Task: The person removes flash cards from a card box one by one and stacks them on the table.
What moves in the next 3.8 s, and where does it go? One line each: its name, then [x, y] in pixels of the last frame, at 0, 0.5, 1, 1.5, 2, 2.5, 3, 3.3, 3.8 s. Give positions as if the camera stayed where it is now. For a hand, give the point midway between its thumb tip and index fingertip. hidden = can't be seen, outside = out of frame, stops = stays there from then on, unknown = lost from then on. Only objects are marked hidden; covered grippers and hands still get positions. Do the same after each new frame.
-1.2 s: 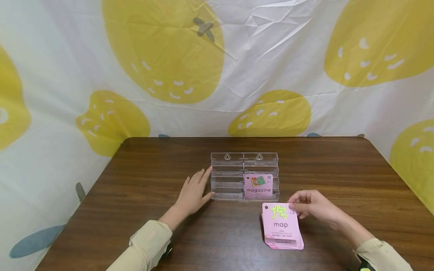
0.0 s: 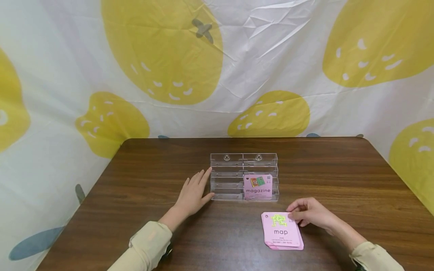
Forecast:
right hand: [285, 210] [292, 204] [285, 189] [277, 180] [274, 176] [271, 175] [267, 179] [269, 177] [272, 172]

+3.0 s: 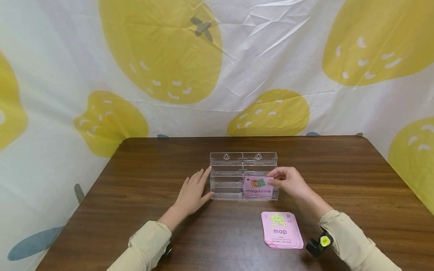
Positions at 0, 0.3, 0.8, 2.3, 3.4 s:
pink magazine flash card: [258, 187] [260, 187] [263, 180] [275, 208] [281, 227]
right hand: [267, 178] [269, 176] [272, 171] [283, 193] [285, 208]

